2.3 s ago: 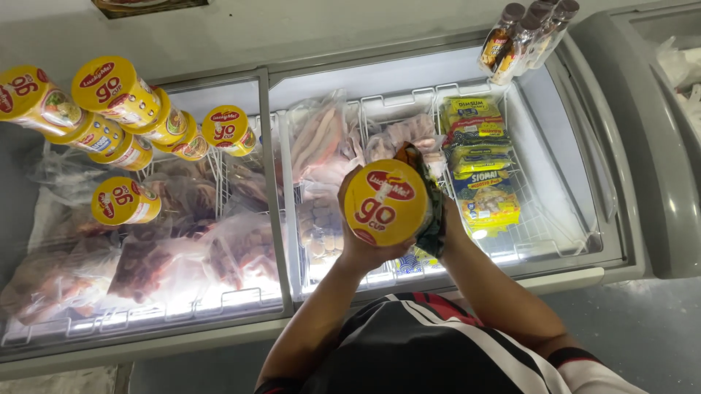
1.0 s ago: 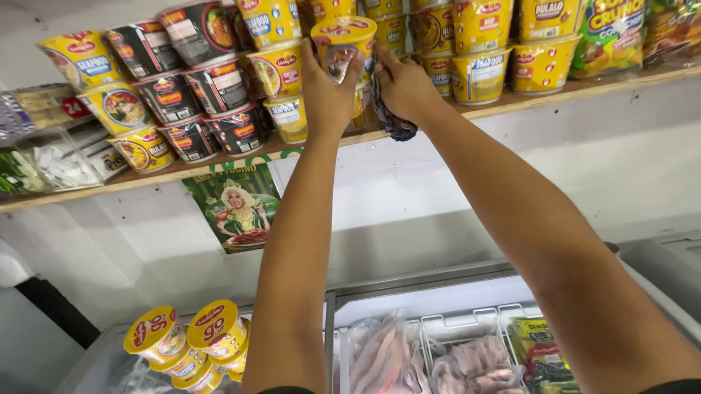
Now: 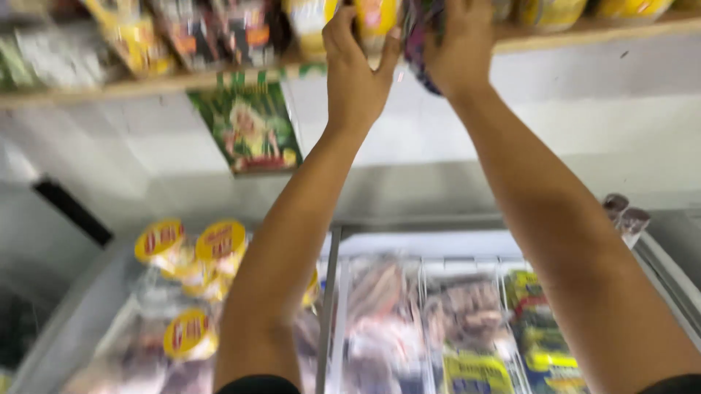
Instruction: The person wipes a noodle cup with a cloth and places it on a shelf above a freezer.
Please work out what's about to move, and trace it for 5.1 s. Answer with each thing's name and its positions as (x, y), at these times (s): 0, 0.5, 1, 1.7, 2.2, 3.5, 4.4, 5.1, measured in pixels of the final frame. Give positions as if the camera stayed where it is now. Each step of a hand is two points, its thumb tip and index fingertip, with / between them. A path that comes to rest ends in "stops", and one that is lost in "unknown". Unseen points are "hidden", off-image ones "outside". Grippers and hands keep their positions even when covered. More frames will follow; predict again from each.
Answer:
yellow noodle cup: (311, 287) (311, 287) (253, 264) (322, 314) (390, 351) (423, 349) hidden (429, 357)
dark patterned cloth: (421, 46) (290, 297) (323, 308) (366, 323) (426, 337) (435, 338) (427, 386) (445, 371)
left hand: (398, 34)/(352, 6) (248, 352)/(224, 347) (281, 327)/(265, 318) (353, 339)/(311, 313) (406, 386)/(363, 341) (449, 377)/(421, 328) (429, 381)/(413, 352) (438, 366)/(415, 327)
right hand: (432, 28)/outside (275, 270)/(284, 262) (273, 258)/(281, 249) (369, 318)/(368, 294) (440, 340)/(444, 332) (430, 353)/(422, 320) (398, 334)/(411, 333) (444, 344)/(449, 317)

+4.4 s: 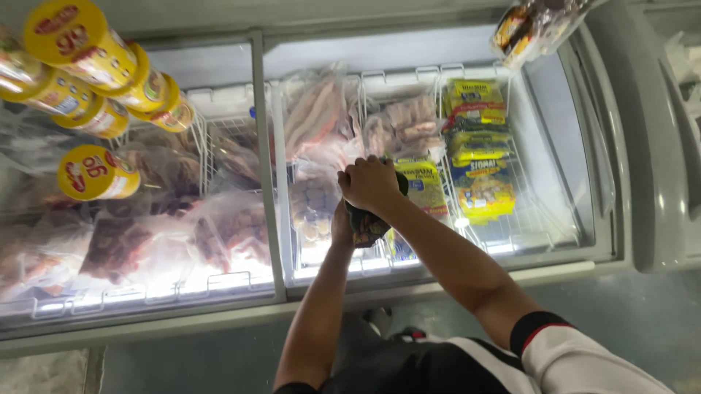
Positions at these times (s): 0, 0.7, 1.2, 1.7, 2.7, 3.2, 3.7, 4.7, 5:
yellow noodle cup: hidden (368, 184) (369, 183) (369, 183) (358, 182) hidden hidden (348, 186) (358, 179)
dark patterned cloth: (370, 213) (386, 198) (367, 196) (359, 158) (378, 193) (368, 194) (363, 208) (377, 185) (376, 183)
left hand: (370, 211)/(354, 190) (378, 196)/(355, 167) (378, 198)/(361, 170) (386, 200)/(358, 171) (382, 201)/(347, 169) (362, 192)/(348, 170) (374, 202)/(351, 168) (364, 188)/(348, 166) (366, 190)/(349, 166)
right hand: (340, 175)/(352, 173) (385, 176)/(387, 152) (337, 163)/(358, 158) (353, 112)/(367, 135) (361, 147)/(384, 153) (330, 195)/(333, 169) (347, 173)/(366, 146) (343, 197)/(342, 169) (360, 200)/(363, 161)

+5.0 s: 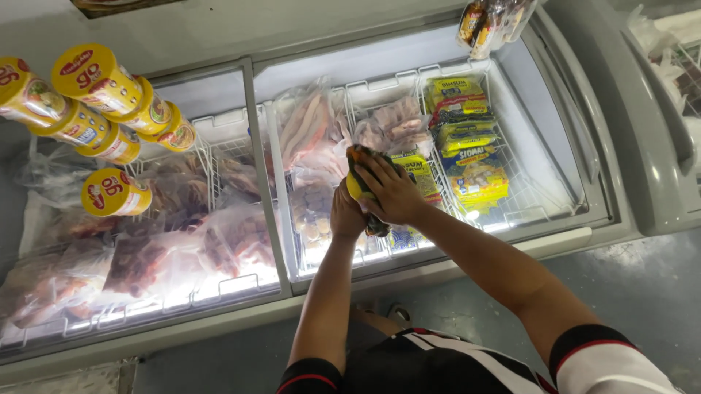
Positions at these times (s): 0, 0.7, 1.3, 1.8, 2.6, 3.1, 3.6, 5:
dark patterned cloth: (372, 184) (360, 193) (377, 192) (380, 205) (368, 179) (379, 201) (366, 201) (376, 201)
left hand: (366, 196)/(349, 175) (383, 208)/(359, 184) (373, 204)/(350, 184) (375, 202)/(361, 184) (367, 203)/(346, 181) (365, 199)/(353, 180) (374, 207)/(348, 183) (382, 207)/(356, 186)
right hand: (359, 201)/(358, 165) (329, 163)/(347, 162) (349, 222)/(336, 193) (343, 171)/(370, 170) (347, 213)/(337, 187) (348, 175)/(375, 144) (332, 175)/(347, 176) (379, 166)/(385, 167)

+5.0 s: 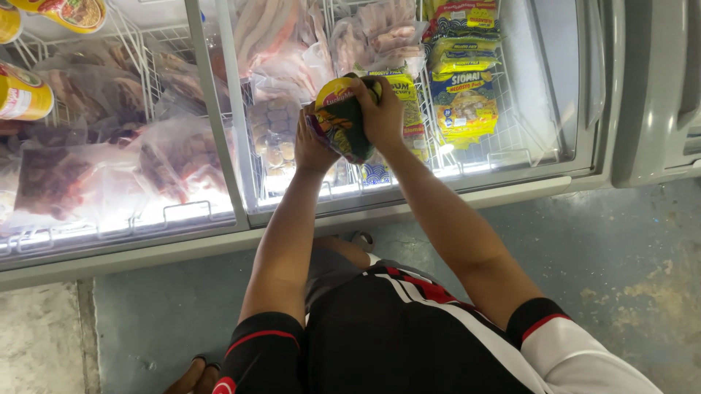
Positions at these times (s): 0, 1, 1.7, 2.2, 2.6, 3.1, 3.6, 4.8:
yellow noodle cup: (338, 104) (329, 124) (339, 101) (332, 107) (330, 93) (332, 104) (335, 114) (332, 117)
dark patterned cloth: (346, 127) (358, 129) (367, 118) (365, 116) (348, 117) (323, 117) (335, 87) (312, 96)
left hand: (353, 133)/(322, 104) (346, 127)/(316, 96) (351, 127)/(315, 83) (347, 120)/(319, 85) (344, 114)/(315, 79) (351, 120)/(325, 85) (358, 126)/(317, 93) (358, 130)/(320, 95)
right hand: (354, 81)/(361, 81) (295, 83)/(324, 96) (359, 62)/(358, 54) (327, 52)/(356, 81) (349, 65)/(356, 62) (309, 78)/(312, 47) (336, 38)/(344, 59) (306, 53)/(323, 25)

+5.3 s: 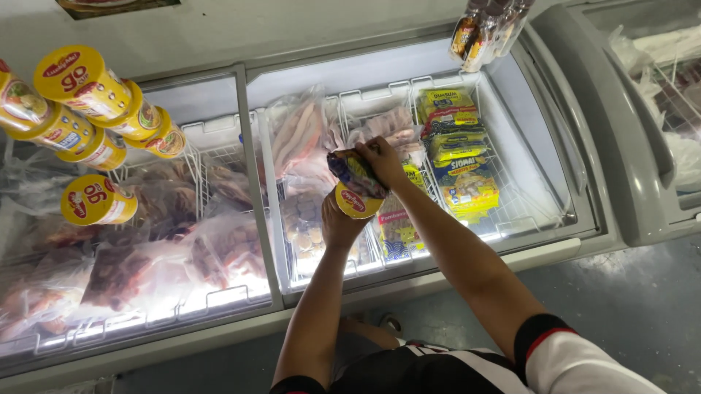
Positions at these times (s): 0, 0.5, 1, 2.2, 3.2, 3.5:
yellow noodle cup: (357, 197) (347, 192) (356, 206) (345, 205) (352, 214) hidden
dark patterned cloth: (356, 172) (347, 208) (348, 183) (344, 217) (368, 214) (355, 208)
left hand: (374, 212)/(340, 187) (366, 219)/(340, 196) (374, 220)/(337, 198) (333, 216)/(341, 200) (357, 223)/(342, 204) (348, 215)/(334, 202)
right hand: (355, 146)/(363, 148) (340, 195)/(356, 169) (345, 160)/(357, 153) (328, 224)/(335, 191) (361, 217)/(374, 191) (337, 209)/(340, 183)

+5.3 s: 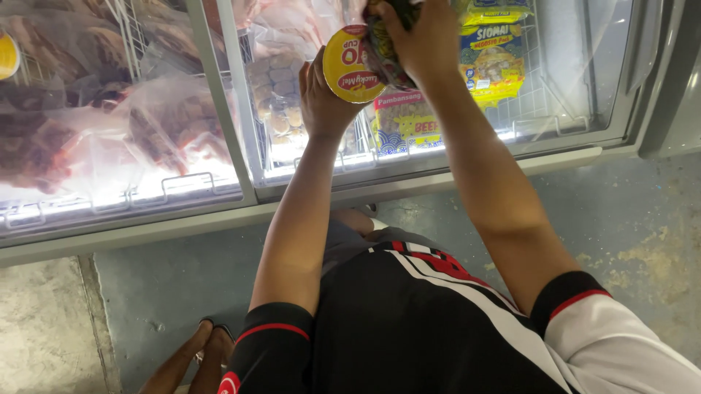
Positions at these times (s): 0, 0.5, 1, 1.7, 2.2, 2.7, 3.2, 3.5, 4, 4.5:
yellow noodle cup: (354, 65) (350, 68) (345, 71) (339, 69) (350, 57) (352, 70) (358, 70) (358, 69) (360, 73) (373, 71)
dark patterned cloth: (390, 44) (336, 46) (355, 27) (351, 17) (386, 28) (370, 66) (378, 38) (394, 73) (374, 39) (392, 39)
left hand: (378, 88)/(330, 51) (363, 82)/(332, 55) (375, 85)/(331, 46) (369, 78)/(329, 45) (374, 78)/(332, 44) (370, 85)/(337, 51) (381, 91)/(338, 51) (378, 93)/(337, 51) (384, 96)/(340, 49) (383, 96)/(329, 49)
right hand: (380, 3)/outside (326, 72)/(323, 30) (343, 49)/(342, 12) (342, 44)/(340, 8) (361, 50)/(364, 17) (369, 71)/(373, 44) (397, 29)/(392, 18) (407, 49)/(396, 46) (361, 33)/(365, 15) (369, 25)/(387, 20)

